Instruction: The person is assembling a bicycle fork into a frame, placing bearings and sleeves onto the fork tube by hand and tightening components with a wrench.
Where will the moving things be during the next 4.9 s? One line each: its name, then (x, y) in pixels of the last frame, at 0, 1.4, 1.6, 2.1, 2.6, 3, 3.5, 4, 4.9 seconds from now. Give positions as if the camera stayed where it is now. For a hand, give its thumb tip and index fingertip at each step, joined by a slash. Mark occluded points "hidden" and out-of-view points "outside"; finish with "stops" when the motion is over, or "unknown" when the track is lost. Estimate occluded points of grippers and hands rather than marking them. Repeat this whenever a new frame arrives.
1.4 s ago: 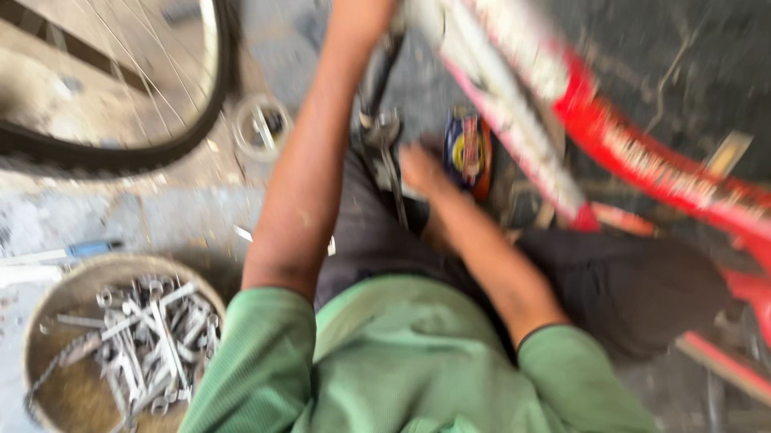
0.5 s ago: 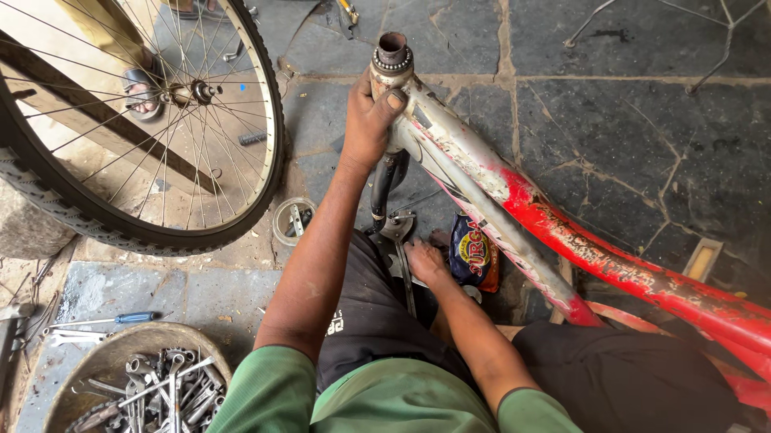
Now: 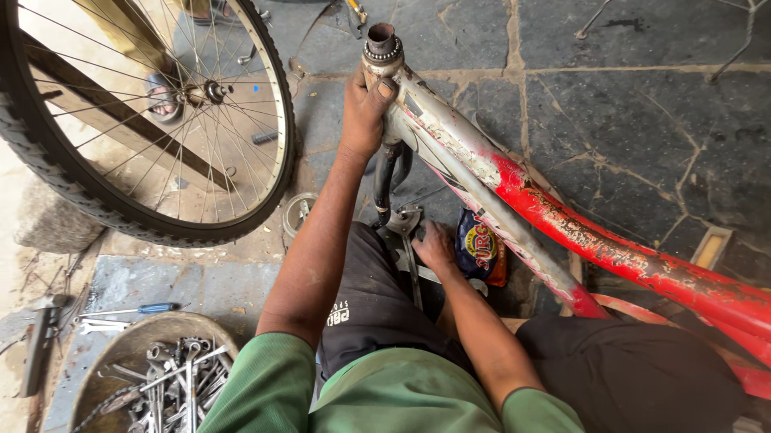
red and white bicycle frame: (508, 180) hidden hidden hidden (535, 190) (532, 190) (503, 186) (459, 171) (548, 198)
black bicycle fork with rusty steerer tube: (390, 156) hidden hidden hidden (403, 158) (393, 163) (360, 184) (378, 170) (406, 148)
threaded metal headset ring: hidden hidden hidden hidden hidden (391, 243) (370, 253) (482, 39) hidden
right hand: (414, 239)/(424, 221) (416, 248)/(415, 233) (419, 264)/(418, 245) (401, 253)/(396, 246) (386, 247)/(376, 234) (391, 254)/(391, 235) (378, 276)/(363, 242) (470, 60)/(507, 23) unknown

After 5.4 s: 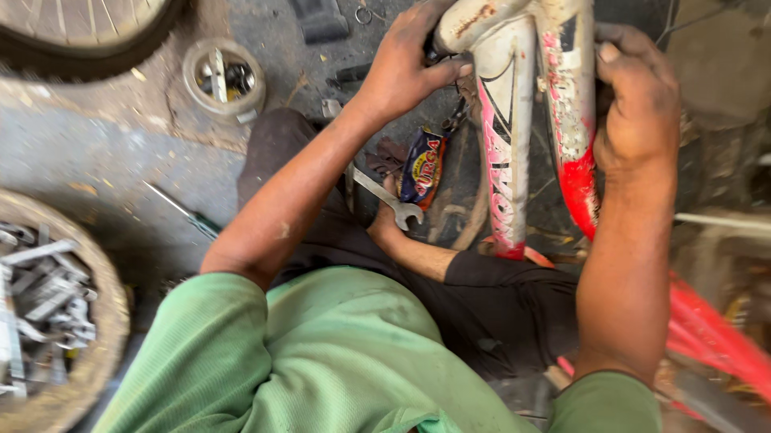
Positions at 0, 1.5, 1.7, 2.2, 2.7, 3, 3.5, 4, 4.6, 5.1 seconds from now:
red and white bicycle frame: (576, 168) (564, 194) (565, 200) (549, 174) (549, 178) (549, 184) (558, 187) (555, 185) (552, 196) (551, 196)
black bicycle fork with rusty steerer tube: (431, 51) (394, 118) (381, 113) (371, 129) (373, 129) (369, 119) (390, 91) stops
caged ball bearing ring: outside outside outside outside outside outside outside outside (582, 5) (588, 13)
threaded metal headset ring: hidden (587, 90) hidden hidden hidden hidden hidden (597, 110) (593, 117) (590, 120)
left hand: (463, 71)/outside (488, 78)/(479, 13) (497, 56)/(487, 9) (506, 67)/(489, 28) (511, 72)/(492, 31) (511, 74)/(496, 28) (564, 73)/outside (568, 58)/outside (567, 63)/outside (576, 73)/outside
right hand: (606, 51)/(587, 30) (534, 90)/(559, 67) (531, 91)/(559, 66) (534, 99)/(566, 75) (535, 110)/(571, 81) (541, 111)/(570, 84) (550, 114)/(579, 89) (546, 114)/(576, 90) (546, 119)/(576, 94) (545, 125)/(573, 99)

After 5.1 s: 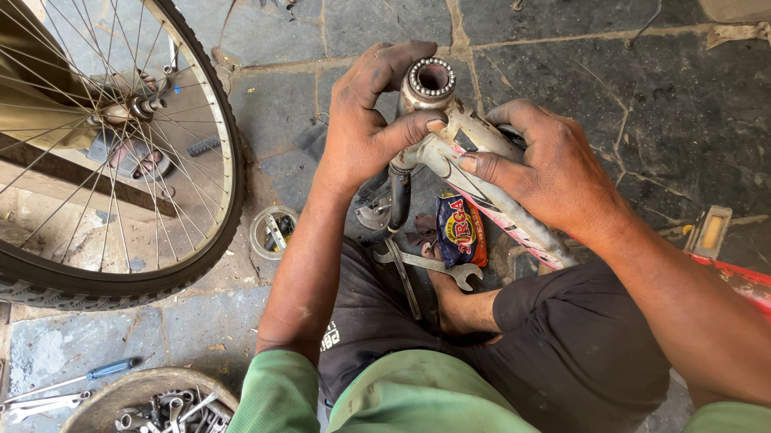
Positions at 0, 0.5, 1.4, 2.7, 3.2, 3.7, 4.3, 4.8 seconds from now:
red and white bicycle frame: (524, 216) (521, 220) (518, 225) (502, 208) (471, 200) (460, 194) (502, 208) (494, 202)
caged ball bearing ring: (431, 78) (426, 87) (365, 49) hidden (344, 184) (347, 183) (342, 185) (337, 188)
threaded metal headset ring: (511, 135) (503, 142) (497, 150) (518, 112) (513, 112) (505, 105) (523, 110) (501, 113)
left hand: (444, 126)/(426, 50) (433, 115)/(433, 73) (380, 80)/(370, 34) (335, 171)/(318, 170) (349, 187)/(335, 178) (350, 191)/(338, 178) (344, 173)/(311, 142) (461, 148)/(446, 99)
right hand: (468, 166)/(489, 126) (463, 173)/(488, 134) (461, 178)/(483, 141) (456, 160)/(468, 130) (422, 151)/(448, 116) (412, 145)/(437, 114) (515, 94)/(496, 116) (569, 95)/(482, 97)

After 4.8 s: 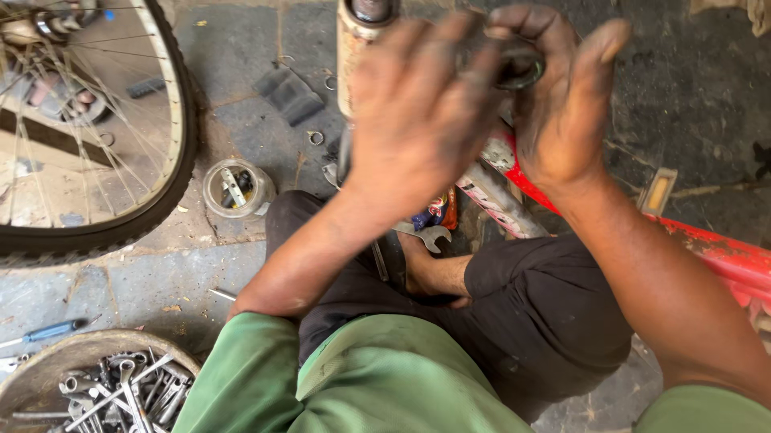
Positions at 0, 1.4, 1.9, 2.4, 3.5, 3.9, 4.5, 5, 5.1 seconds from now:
red and white bicycle frame: (512, 168) (502, 167) (483, 153) (505, 175) (538, 125) (577, 145) (557, 154) (577, 151) (596, 161)
black bicycle fork with rusty steerer tube: (347, 144) (347, 144) (348, 120) (362, 127) (371, 107) (363, 97) (352, 89) (357, 76) (357, 70)
threaded metal headset ring: (516, 66) hidden hidden (306, 163) stops
left hand: (487, 103)/(487, 42) (305, 156)/(304, 154) (361, 120)/(339, 58) (382, 119)/(366, 86) (397, 127)/(363, 77) (387, 118)/(350, 73) (372, 112)/(336, 70) (367, 99)/(341, 57) (364, 95)/(341, 50)
right hand: (627, 53)/(512, 44) (441, 122)/(466, 78) (452, 146)/(481, 78) (466, 148)/(482, 66) (507, 129)/(521, 36) (521, 106)/(534, 6) (518, 106)/outside (533, 108)/outside (556, 94)/outside

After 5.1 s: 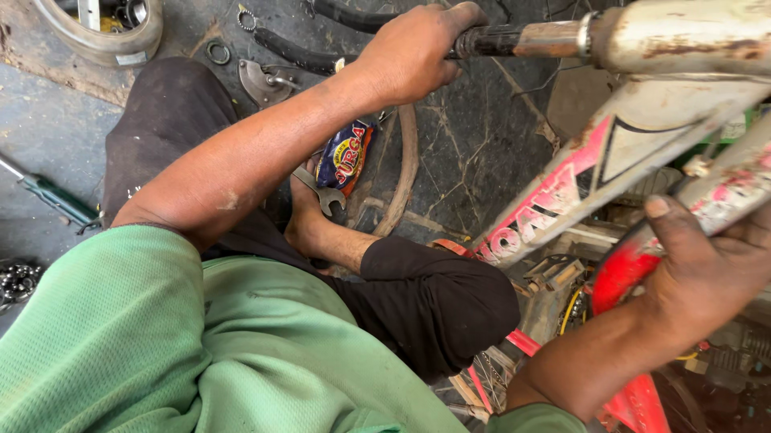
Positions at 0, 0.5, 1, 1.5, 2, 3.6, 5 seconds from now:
red and white bicycle frame: (632, 253) (657, 250) (686, 274) (686, 312) (634, 262) (544, 175) (439, 194)
black bicycle fork with rusty steerer tube: (464, 43) (466, 42) (488, 40) (447, 20) (425, 31) (432, 18) (457, 47)
left hand: (449, 66)/(473, 14) (447, 69)/(467, 17) (462, 64)/(487, 8) (429, 53)/(447, 6) (427, 41)/(420, 25) (418, 57)/(445, 2) (449, 75)/(450, 60)
right hand: (650, 200)/(732, 162) (681, 193)/(752, 167) (722, 231)/outside (732, 275)/(737, 274) (634, 212)/(708, 171) (509, 161)/(528, 134) (477, 216)/(486, 208)

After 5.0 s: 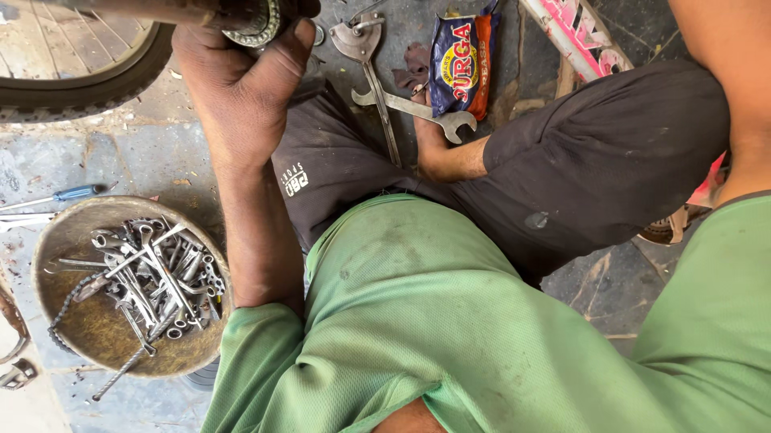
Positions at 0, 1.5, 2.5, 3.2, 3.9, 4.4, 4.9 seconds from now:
red and white bicycle frame: (584, 42) (695, 36) stops
black bicycle fork with rusty steerer tube: (251, 18) (435, 138) (427, 123) (439, 99) (437, 104) (453, 107) (477, 105)
caged ball bearing ring: (253, 24) (253, 24) (415, 129) (453, 133) (575, 173) (392, 17) outside
left hand: (302, 24)/(290, 9) (446, 154)/(446, 86) (436, 152)/(431, 83) (462, 160)/(451, 72) (506, 216)/(531, 78) unknown
right hand: (673, 35)/(692, 10) (450, 190)/(472, 112) (461, 153)/(460, 72) (441, 116)/(441, 81) (427, 121)/(423, 77) (435, 95)/(429, 49) (455, 82)/(451, 39)

